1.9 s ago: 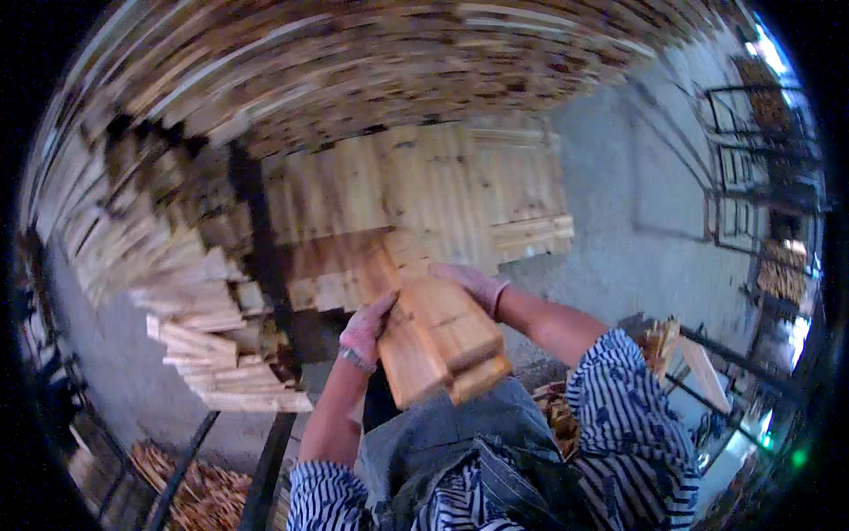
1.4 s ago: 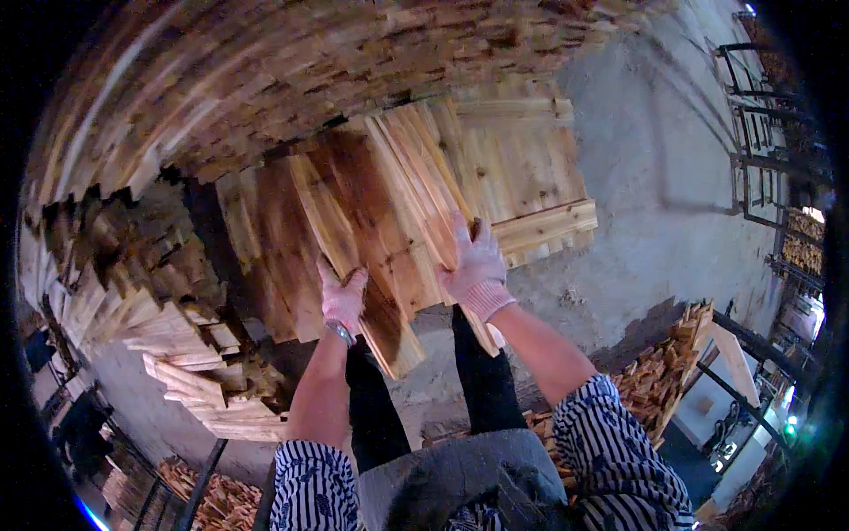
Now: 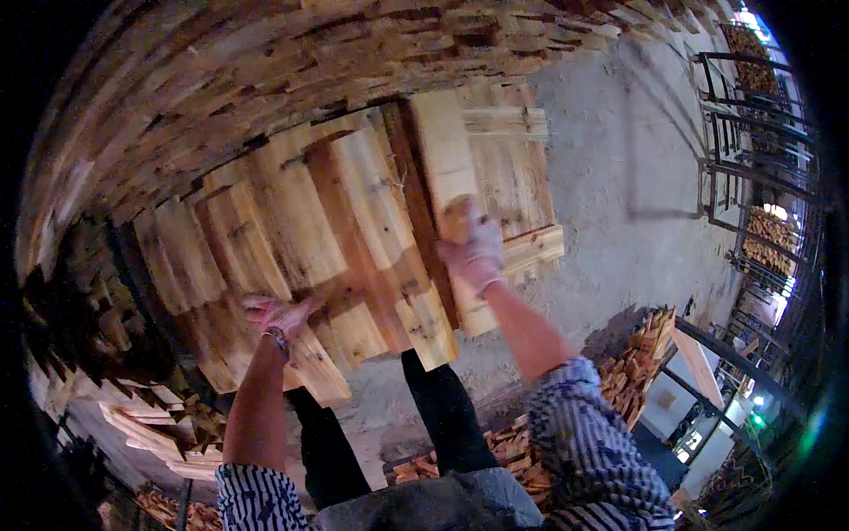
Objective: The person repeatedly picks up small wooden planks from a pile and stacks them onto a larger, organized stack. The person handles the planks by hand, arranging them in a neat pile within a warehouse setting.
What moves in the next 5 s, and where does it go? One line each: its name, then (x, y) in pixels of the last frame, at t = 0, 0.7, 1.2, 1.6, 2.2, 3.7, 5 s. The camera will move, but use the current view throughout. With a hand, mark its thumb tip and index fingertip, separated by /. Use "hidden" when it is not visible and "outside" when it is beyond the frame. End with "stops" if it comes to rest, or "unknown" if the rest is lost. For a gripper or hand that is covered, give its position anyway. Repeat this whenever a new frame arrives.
reddish wooden plank: (272, 292) (255, 308) (253, 302) (256, 300) (250, 298) (269, 298) (307, 426)
small bunch of pale planks: (454, 206) (464, 177) (522, 177) (488, 187) (514, 188) stops
pale yellow wooden plank: hidden hidden hidden hidden hidden (385, 265) (451, 345)
left hand: (310, 303)/(251, 299) (274, 317)/(234, 308) (292, 315)/(245, 314) (291, 312)/(252, 307) (288, 311)/(267, 307) (296, 294)/(246, 303) (302, 417)/(300, 414)
right hand: (447, 245)/(471, 204) (490, 211)/(514, 177) (510, 200)/(530, 175) (450, 232)/(473, 193) (519, 221)/(535, 199) (366, 269)/(407, 223) (488, 301)/(473, 297)

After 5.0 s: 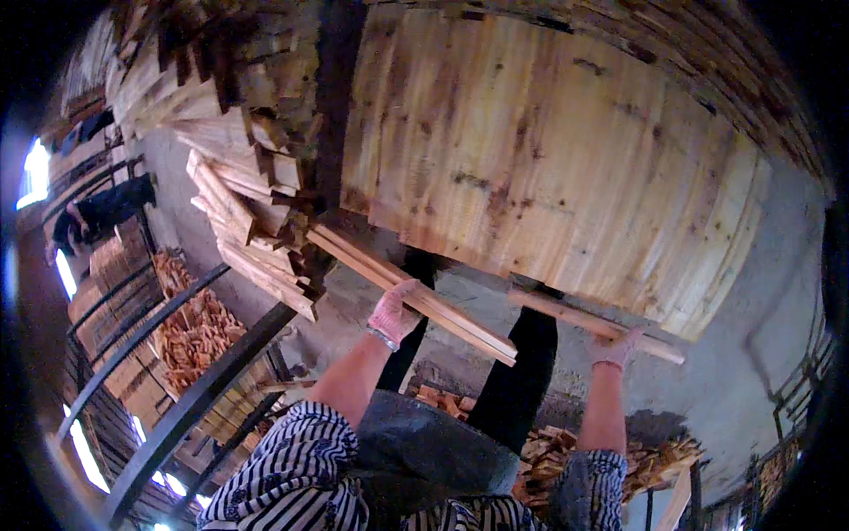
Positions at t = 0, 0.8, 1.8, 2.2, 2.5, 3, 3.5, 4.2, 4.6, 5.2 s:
reddish wooden plank: (411, 295) (425, 282) (491, 61) (474, 53) (463, 59) (470, 61) (537, 161) (567, 257) (547, 279) (543, 268)
pale yellow wooden plank: (600, 327) (693, 339) (660, 258) (698, 181) (702, 130) (723, 136) (682, 121) stops
light brown wooden plank: (415, 287) (429, 274) (491, 71) (473, 63) (467, 66) (482, 70) (488, 38) stops
orange-tinted wooden plank: (223, 199) (223, 199) (223, 199) (223, 199) (223, 199) (223, 199) (223, 199) (223, 199) (229, 169) (283, 239)
left hand: (415, 283)/(414, 279) (443, 285)/(434, 265) (490, 48)/(498, 31) (450, 54)/(463, 20) (441, 40)/(448, 25) (426, 34)/(420, 24) (515, 185)/(500, 124) (270, 228)/(258, 231) (273, 176)/(245, 194) (306, 359)/(269, 316)
right hand: (643, 317)/(631, 304) (699, 316)/(713, 309) (648, 295)/(680, 267) (691, 218)/(714, 177) (687, 144)/(688, 110) (673, 118)/(674, 78) (550, 300)/(592, 238) (536, 301)/(563, 247) (493, 338)/(539, 294) (502, 329)/(553, 278)

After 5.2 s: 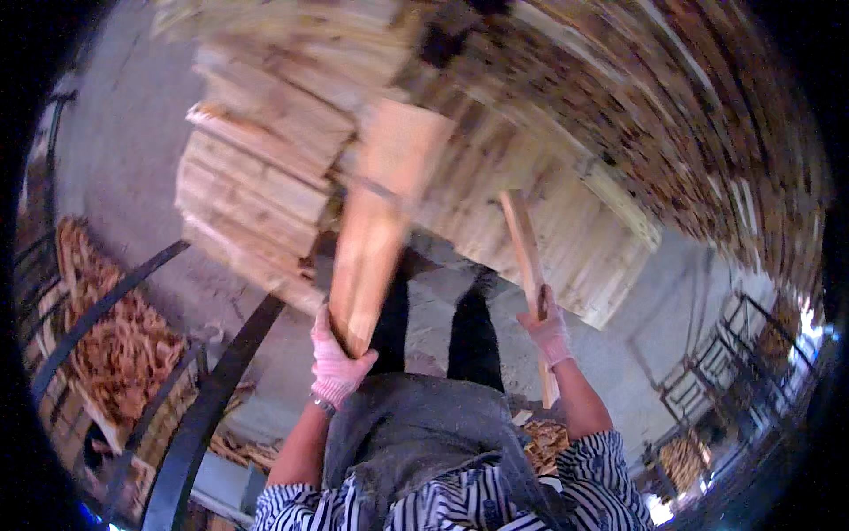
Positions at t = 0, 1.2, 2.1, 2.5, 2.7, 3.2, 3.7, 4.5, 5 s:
reddish wooden plank: (532, 285) (559, 274) (549, 297) (565, 300) stops
orange-tinted wooden plank: (378, 226) (457, 243) (442, 236) (449, 235) stops
bundle of knotty wooden planks: (252, 206) (252, 206) (252, 206) (252, 206) (253, 222) (254, 213) (250, 215) (281, 235) (264, 234)
left hand: (371, 347)/(326, 302) (425, 242)/(436, 224) (445, 280)/(437, 242) (253, 273)/(242, 282) (240, 256)/(254, 262) (245, 257)/(256, 267) (252, 251)/(247, 260) (304, 281)/(308, 284) (275, 290)/(300, 282)
right hand: (524, 319)/(552, 290) (562, 304)/(585, 282) (552, 304)/(565, 280) (370, 304)/(378, 290) (340, 219)/(363, 205) (314, 226)/(347, 213) (307, 245)/(327, 222) (373, 261)/(386, 246) (317, 300)/(315, 282)

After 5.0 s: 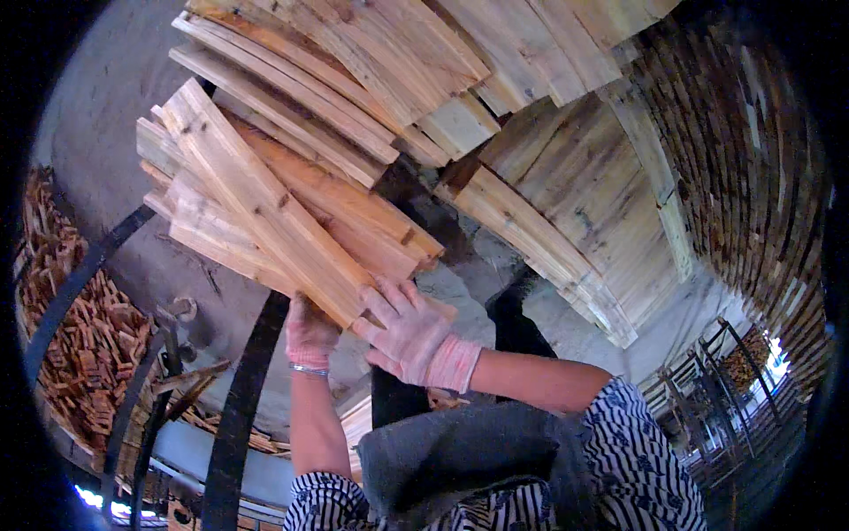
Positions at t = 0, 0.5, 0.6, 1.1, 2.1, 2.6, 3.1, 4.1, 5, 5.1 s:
bundle of knotty wooden planks: (285, 212) (274, 228) (267, 246) (263, 202) (409, 369) (589, 502) (702, 446) (650, 262) (611, 212) (598, 205)
left hand: (290, 289)/(320, 270) (299, 292)/(307, 267) (292, 308)/(298, 279) (324, 248)/(329, 229) (429, 386)/(421, 349) (569, 485)/(553, 446) (692, 407)/(667, 394) (595, 255)/(584, 233) (533, 176)/(509, 134) (498, 156)/(477, 115)
right hand: (376, 323)/(373, 296) (355, 259)/(387, 216) (345, 304)/(376, 232) (346, 234)/(375, 174) (453, 382)/(458, 286) (608, 485)/(598, 426) (706, 412)/(676, 378) (638, 279)/(664, 271) (609, 255)/(639, 260) (612, 250)/(643, 256)

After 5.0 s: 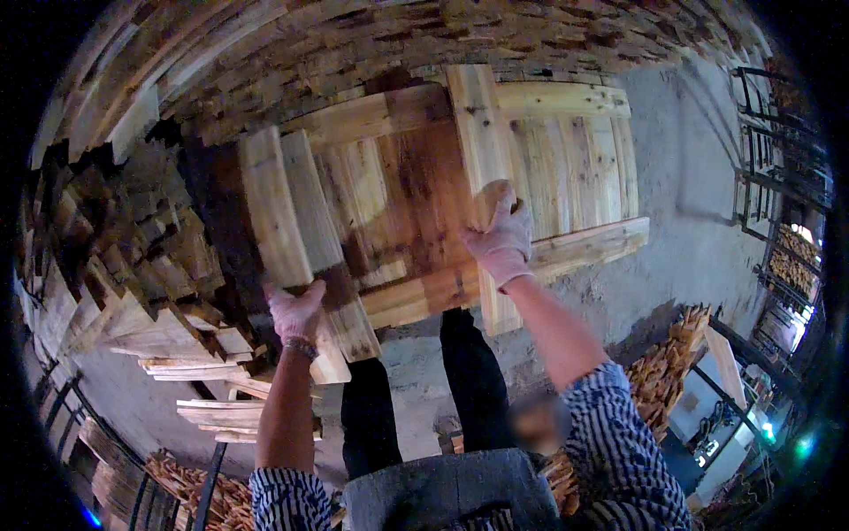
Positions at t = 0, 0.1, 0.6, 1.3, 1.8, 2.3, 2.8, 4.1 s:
bundle of knotty wooden planks: (391, 226) (383, 231) (318, 234) (321, 231) (324, 220) (345, 215) (351, 217) (352, 211)
left hand: (318, 283)/(282, 278) (302, 287)/(271, 277) (294, 276)/(264, 265) (281, 268)/(258, 262) (308, 271)/(273, 265) (318, 270)/(273, 262) (304, 278)/(266, 274) (303, 422)/(314, 407)
right hand: (470, 230)/(513, 189) (464, 225)/(509, 181) (348, 263)/(375, 213) (364, 251)/(389, 210) (452, 227)/(499, 182) (412, 225)/(447, 183) (442, 207)/(467, 173) (254, 416)/(233, 380)

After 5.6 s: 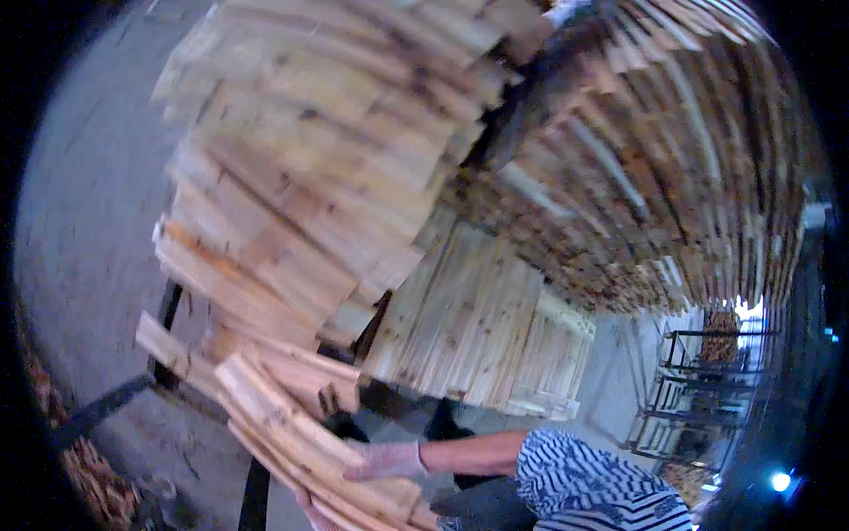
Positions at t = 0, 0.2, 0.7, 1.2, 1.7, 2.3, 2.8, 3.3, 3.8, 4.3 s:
bundle of mixed wooden planks: (318, 445) (363, 455) (578, 433) (547, 410) (527, 355) (492, 341) (512, 337) (499, 343) (504, 341) (496, 334)
left hand: (298, 484)/(324, 465) (343, 517)/(351, 499) (535, 455)/(517, 444) (523, 368)/(520, 379) (500, 380)/(481, 358) (464, 351)/(427, 320) stops
right hand: (348, 480)/(325, 453) (407, 506)/(369, 465) (575, 436)/(539, 427) (551, 378)/(522, 382) (537, 364)/(533, 350) (514, 356)/(521, 352) (538, 360)/(534, 356) (519, 353)/(534, 350) (521, 353)/(540, 344) (516, 364)/(533, 348)

